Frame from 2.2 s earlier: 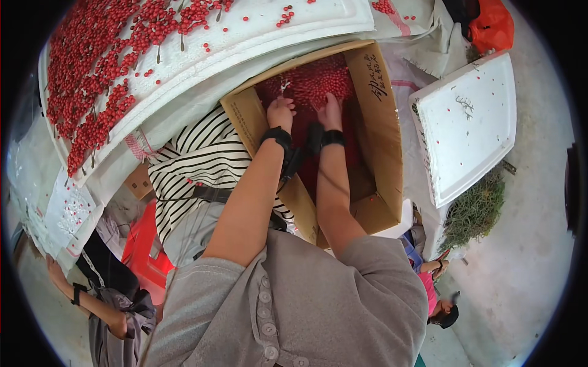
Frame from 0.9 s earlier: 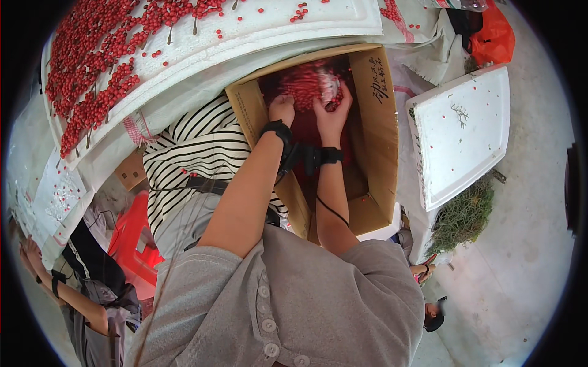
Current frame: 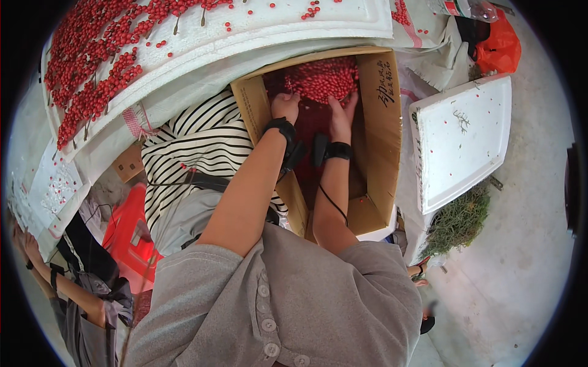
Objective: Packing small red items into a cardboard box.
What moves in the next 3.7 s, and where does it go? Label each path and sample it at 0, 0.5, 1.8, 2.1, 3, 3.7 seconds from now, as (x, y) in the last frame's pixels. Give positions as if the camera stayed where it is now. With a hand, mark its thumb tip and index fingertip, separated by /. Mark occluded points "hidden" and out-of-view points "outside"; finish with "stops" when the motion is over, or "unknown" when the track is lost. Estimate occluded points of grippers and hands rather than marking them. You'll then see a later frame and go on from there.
small red-and-white patterned bowl: (338, 81) (316, 127) (313, 111) (329, 84) (303, 126) (300, 128)
artificial berry sprig: (292, 81) (296, 79) (294, 80) (295, 78) (323, 88) (233, 46)
left hand: (297, 93)/(294, 99) (300, 95)/(298, 100) (298, 96)/(297, 100) (297, 96)/(295, 101) (319, 103)/(317, 107) (224, 84)/(224, 92)
right hand: (333, 97)/(345, 87) (310, 128)/(314, 124) (310, 106)/(301, 104) (328, 99)/(328, 89) (302, 128)/(313, 123) (298, 141)/(305, 121)

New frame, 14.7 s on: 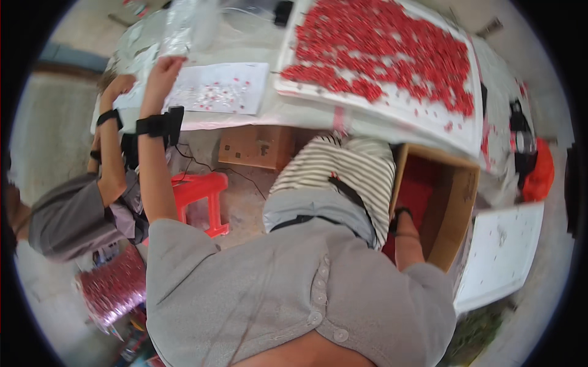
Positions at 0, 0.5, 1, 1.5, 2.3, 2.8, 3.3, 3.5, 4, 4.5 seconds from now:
small red-and-white patterned bowl: hidden (401, 217) (389, 225) (404, 190) (423, 206) (443, 194) (448, 197) (450, 198) (427, 202) hidden
artificial berry sprig: hidden (483, 175) (414, 181) (416, 172) stops
left hand: (181, 60)/(183, 58) (480, 186)/(477, 189) (405, 190)/(406, 190) (408, 182)/(409, 182) (406, 181)/(406, 182) (404, 182)/(404, 183) (406, 184)/(404, 184) (407, 183)/(406, 183) (409, 188)/(408, 188) (412, 188)/(408, 187)
right hand: (388, 210)/(385, 217) (403, 226)/(402, 225) (390, 220)/(388, 218) (406, 187)/(401, 184) (421, 218)/(425, 212) (438, 204)/(451, 205) (441, 203)/(457, 207) (439, 204)/(459, 205) (419, 209)/(436, 205) (390, 209)/(385, 206)

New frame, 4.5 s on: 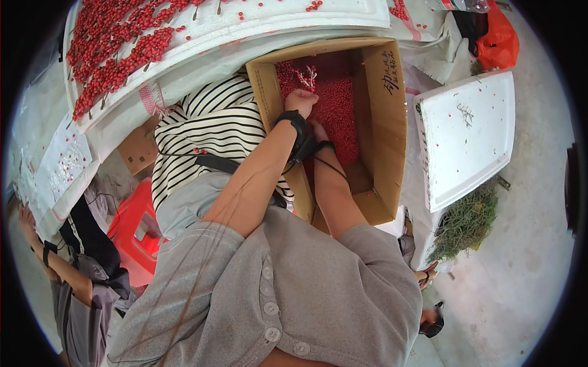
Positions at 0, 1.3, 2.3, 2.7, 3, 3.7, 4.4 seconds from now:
small red-and-white patterned bowl: hidden (357, 82) (328, 98) (348, 98) (355, 79) (350, 86) (345, 91)
right hand: (310, 123)/(304, 122) (347, 96)/(376, 85) (324, 112)/(321, 105) (348, 112)/(373, 102) (345, 96)/(373, 83) (309, 116)/(304, 115) (343, 102)/(370, 93)

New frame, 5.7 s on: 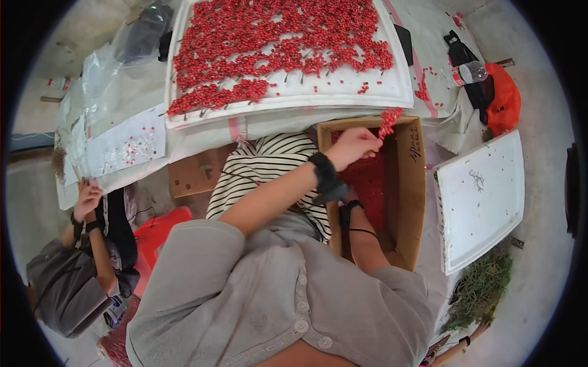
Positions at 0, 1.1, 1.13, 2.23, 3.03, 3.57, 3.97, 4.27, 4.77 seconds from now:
small red-and-white patterned bowl: hidden hidden hidden hidden (347, 181) (347, 203) (359, 203) (347, 188) (373, 168)
artificial berry sprig: hidden hidden hidden hidden hidden (405, 127) (382, 171) (359, 149) (352, 151)
left hand: (377, 143)/(373, 147) (341, 157)/(346, 152) (349, 179)/(358, 171) (108, 167)/(102, 166) (99, 166)/(96, 167) (379, 143)/(383, 146) (366, 180)/(366, 180) (352, 160)/(350, 162) (346, 162)/(343, 162)
right hand: (335, 193)/(343, 182) (343, 197)/(347, 187) (343, 196)/(346, 186) (349, 186)/(353, 178) (347, 190)/(351, 178) (347, 208)/(352, 204) (359, 203)/(364, 199) (350, 181)/(350, 180) (368, 181)/(387, 169)

